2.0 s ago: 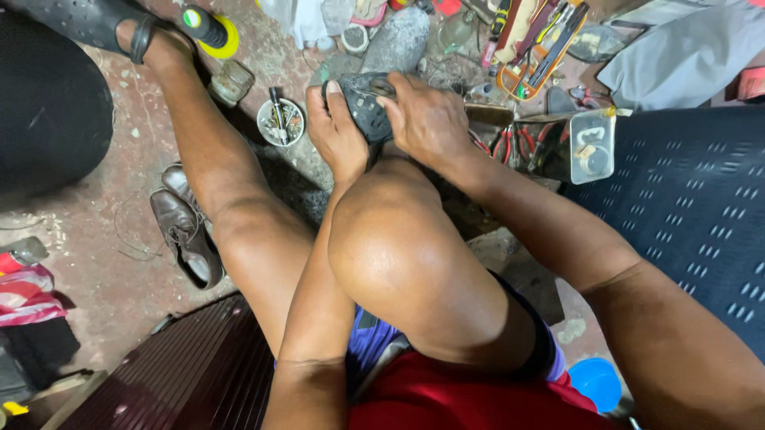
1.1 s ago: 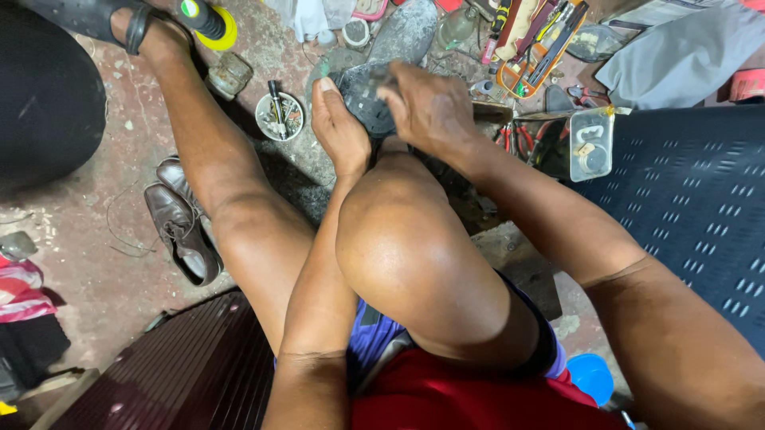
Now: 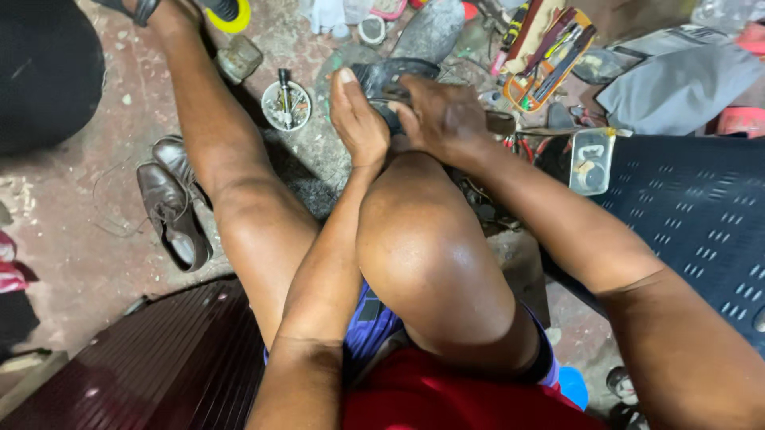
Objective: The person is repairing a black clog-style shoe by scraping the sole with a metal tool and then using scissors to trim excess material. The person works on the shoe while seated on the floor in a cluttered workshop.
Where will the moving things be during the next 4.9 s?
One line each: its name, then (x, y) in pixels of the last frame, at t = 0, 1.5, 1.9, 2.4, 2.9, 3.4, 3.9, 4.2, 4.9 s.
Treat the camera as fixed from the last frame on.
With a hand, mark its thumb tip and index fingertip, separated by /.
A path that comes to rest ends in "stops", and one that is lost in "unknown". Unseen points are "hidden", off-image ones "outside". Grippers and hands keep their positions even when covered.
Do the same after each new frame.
small black clog shoe: (382, 91) (376, 117) (376, 118) (374, 113) (370, 104) (357, 119) (357, 100) (373, 96) (385, 89)
dark metal scissors: (409, 96) (424, 84) (418, 87) (416, 84) (410, 75) (423, 86) (432, 73) (438, 84) (428, 62)
left hand: (342, 74)/(355, 74) (358, 84)/(355, 76) (364, 90)/(360, 79) (361, 103)/(364, 73) (357, 100)/(360, 68) (355, 94)/(357, 62) (344, 71)/(351, 54) (358, 49)/(355, 42) (368, 32)/(363, 25)
right hand: (392, 99)/(400, 71) (407, 93)/(416, 75) (402, 93)/(409, 79) (401, 95)/(406, 79) (397, 91)/(406, 80) (412, 96)/(415, 74) (420, 93)/(426, 75) (421, 95)/(437, 82) (413, 75)/(423, 55)

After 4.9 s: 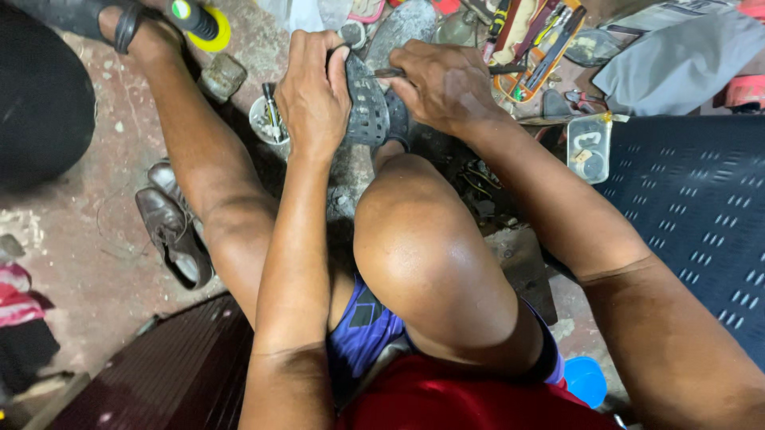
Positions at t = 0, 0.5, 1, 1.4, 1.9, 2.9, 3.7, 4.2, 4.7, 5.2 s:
small black clog shoe: (362, 102) (365, 104) (371, 113) (367, 106) (370, 112) (362, 85) (375, 80) (372, 94) stops
dark metal scissors: (404, 73) (412, 79) (421, 93) (417, 83) (421, 101) (440, 83) (420, 28) (403, 56) (403, 68) (403, 68)
left hand: (341, 47)/(335, 40) (364, 62)/(339, 46) (369, 64)/(344, 52) (367, 65)/(345, 54) (366, 70)/(346, 57) (330, 50)/(336, 42) (342, 61)/(335, 60) (343, 69)/(344, 65) (344, 68)/(344, 68) (344, 68)/(343, 71)
right hand: (390, 86)/(399, 65) (395, 88)/(407, 71) (398, 97)/(409, 80) (402, 99)/(412, 80) (397, 101)/(410, 83) (412, 104)/(433, 86) (397, 57)/(420, 15) (392, 68)/(399, 46) (395, 79)/(397, 61) (400, 82)/(400, 57)

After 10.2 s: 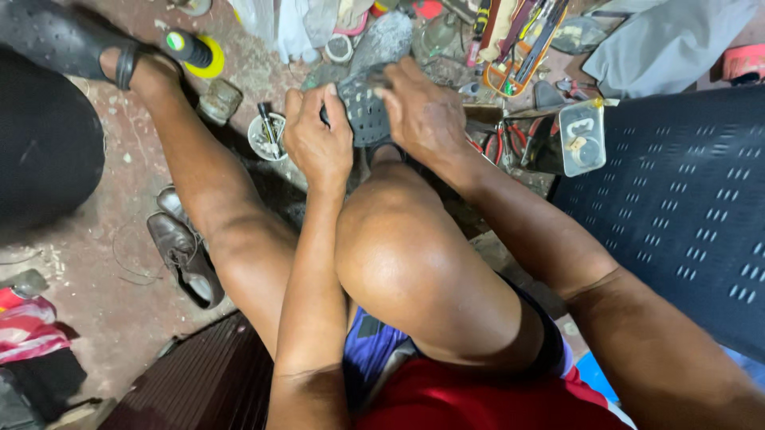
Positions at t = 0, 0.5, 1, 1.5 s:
dark metal scissors: (387, 84) (388, 101) (435, 64) (417, 74)
right hand: (385, 92)/(390, 75) (377, 106)/(383, 89) (410, 66)/(415, 63) (398, 89)/(409, 89)

